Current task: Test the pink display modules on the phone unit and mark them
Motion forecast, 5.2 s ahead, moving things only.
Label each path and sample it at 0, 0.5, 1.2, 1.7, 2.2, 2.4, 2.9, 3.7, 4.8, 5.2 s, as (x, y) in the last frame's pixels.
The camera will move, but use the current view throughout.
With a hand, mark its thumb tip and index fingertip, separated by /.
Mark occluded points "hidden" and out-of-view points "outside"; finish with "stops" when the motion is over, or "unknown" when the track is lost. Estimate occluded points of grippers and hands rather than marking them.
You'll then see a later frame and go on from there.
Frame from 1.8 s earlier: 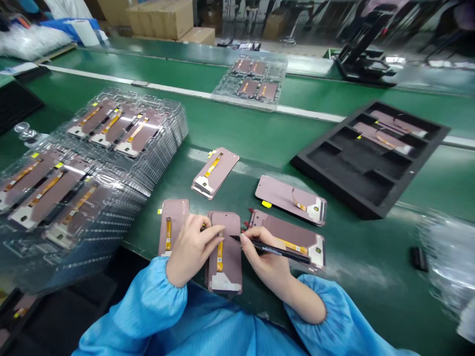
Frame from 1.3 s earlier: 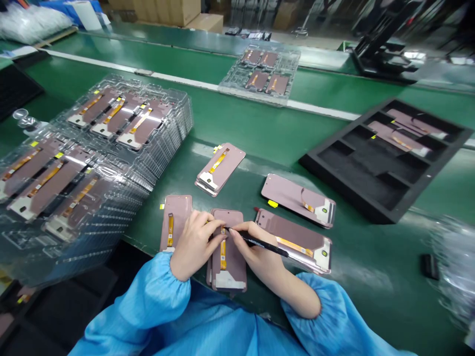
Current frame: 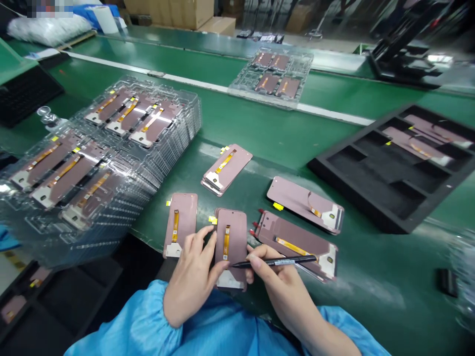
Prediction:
black marker pen: (275, 262) (301, 271) (288, 254) (287, 255) (288, 254) (289, 253) (260, 240) (257, 238) (275, 267) (302, 279)
pink display module: (231, 247) (198, 230) (182, 220) stops
pink display module: hidden (228, 248) (228, 246) (228, 247) (228, 247) (229, 247) (228, 246) (227, 246) (229, 246) (209, 239)
left hand: (223, 259)/(221, 231) (187, 230)/(183, 213) (219, 255)/(222, 254) (221, 241)/(228, 236) (225, 241)/(229, 240) (225, 240)/(230, 234) (224, 238)/(226, 226) (223, 238)/(227, 225) (222, 259)/(216, 225) (203, 235)/(194, 208)
right hand: (252, 257)/(252, 268) (267, 266)/(266, 277) (253, 244)/(254, 258) (253, 245)/(254, 257) (255, 245)/(256, 257) (255, 242)/(256, 253) (234, 229)/(233, 234) (232, 228)/(230, 232) (251, 266)/(255, 280) (269, 278)/(272, 291)

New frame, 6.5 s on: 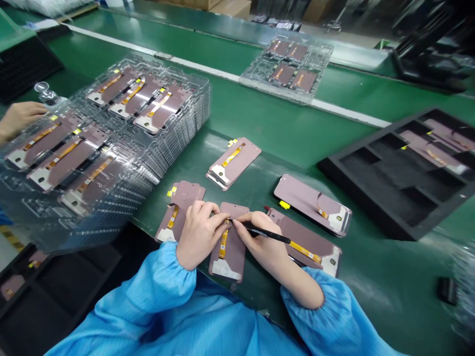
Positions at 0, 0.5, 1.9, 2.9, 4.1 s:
black marker pen: (262, 231) (260, 229) (291, 261) (246, 287) (233, 218)
pink display module: (229, 241) (229, 241) (243, 259) (158, 241) (169, 252)
left hand: (227, 223)/(229, 217) (228, 224)/(230, 217) (229, 250)/(232, 247) (160, 229)/(167, 215) (178, 254)/(167, 216)
right hand: (237, 222)/(236, 227) (236, 221)/(235, 226) (274, 260)/(270, 270) (212, 286)/(206, 285) (219, 209)/(213, 205)

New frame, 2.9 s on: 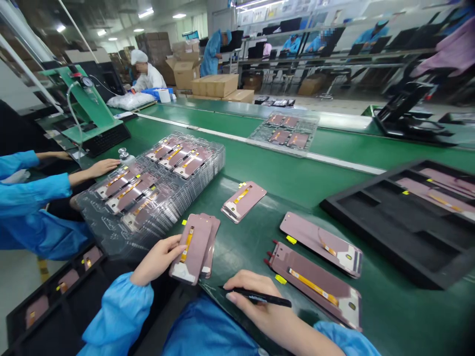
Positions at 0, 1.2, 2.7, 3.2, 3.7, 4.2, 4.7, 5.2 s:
black marker pen: (256, 297) (245, 243) (244, 250) (241, 255) outside outside outside outside
pink display module: (191, 247) (197, 255) outside hidden hidden hidden hidden hidden
black foam compartment tray: (412, 220) (412, 220) (412, 220) (412, 220) (412, 220) (430, 193) (396, 182) (394, 211)
pink display module: (449, 182) (449, 182) (449, 182) (449, 182) (449, 182) (449, 182) (449, 182) outside
pink display module: (434, 198) (434, 198) (434, 198) (434, 198) (434, 198) (434, 198) (434, 198) outside
left hand: (188, 246)/(193, 238) (199, 275)/(192, 240) outside unknown
right hand: (229, 294)/(224, 294) (234, 231)/(229, 231) (237, 234)/(236, 234) (227, 245)/(221, 241) (401, 292)/(376, 280) (454, 309)/(436, 283) outside outside

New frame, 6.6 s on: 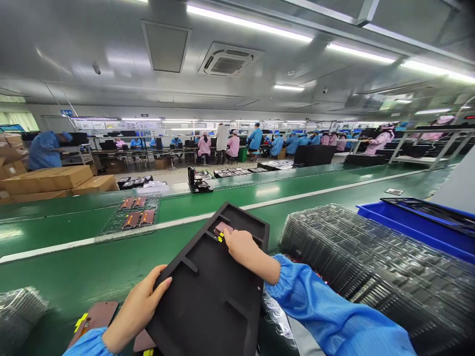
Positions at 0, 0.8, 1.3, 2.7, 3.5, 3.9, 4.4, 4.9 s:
black marker pen: (250, 314) (250, 314) (250, 314) (255, 326) outside outside outside outside
black foam compartment tray: (215, 287) (209, 270) (185, 212) (188, 223) stops
pink display module: (225, 231) (233, 198) (253, 243) outside outside outside outside outside
left hand: (169, 277)/(170, 268) (173, 256)/(173, 257) (177, 217)/(173, 215) outside outside outside outside outside
right hand: (229, 243)/(227, 233) (239, 211)/(238, 201) (247, 232)/(245, 229) (261, 316)/(254, 316) outside outside outside outside

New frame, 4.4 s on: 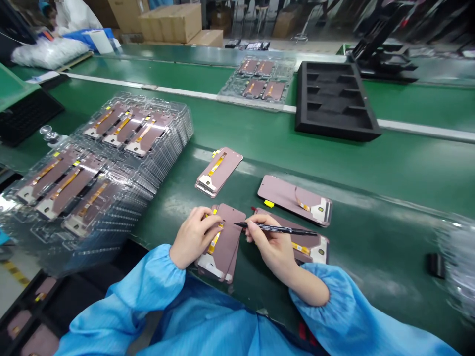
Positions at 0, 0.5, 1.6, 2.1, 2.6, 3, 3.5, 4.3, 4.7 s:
black marker pen: (276, 229) (266, 235) (259, 232) (258, 233) (277, 252) (283, 252) (261, 235) (257, 233) (257, 232)
pink display module: (220, 240) (219, 242) (221, 240) (220, 240) (222, 241) (205, 232) (176, 224) stops
left hand: (220, 227)/(223, 223) (221, 226)/(227, 220) (222, 226)/(228, 217) (222, 227)/(228, 217) (228, 235)/(218, 209) (204, 229)/(200, 221) (205, 227)/(210, 219) (225, 225)/(228, 217) (225, 225)/(228, 217)
right hand: (249, 222)/(246, 226) (239, 226)/(238, 230) (235, 224)/(232, 226) (235, 225)/(232, 226) (244, 235)/(241, 235) (251, 235)/(248, 235) (237, 228)/(234, 230) (235, 227)/(231, 228) (235, 227)/(231, 227)

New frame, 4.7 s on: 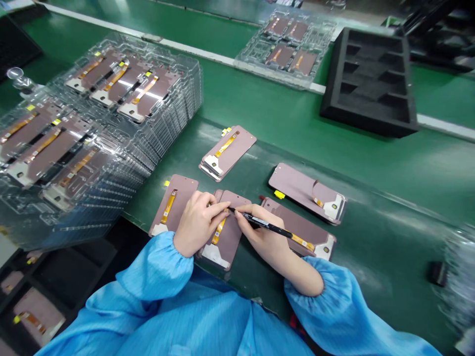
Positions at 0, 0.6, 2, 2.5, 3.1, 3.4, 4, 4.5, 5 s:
black marker pen: (262, 222) (281, 245) (282, 237) (257, 253) (260, 248) (270, 248) (266, 230) (253, 223) (253, 223)
pink display module: (224, 230) (226, 229) (172, 204) stops
left hand: (227, 211)/(231, 203) (218, 221)/(219, 205) (217, 218)/(226, 208) (218, 228)/(211, 237) (221, 216)/(214, 224) (217, 214)/(216, 214) (221, 215)/(225, 207) stops
right hand: (240, 215)/(235, 215) (248, 236)/(246, 242) (247, 226)/(245, 227) (239, 232)/(230, 230) (244, 228)/(234, 221) (247, 225)/(237, 213) (237, 215)/(240, 224) (231, 211)/(232, 216) (232, 211)/(231, 217)

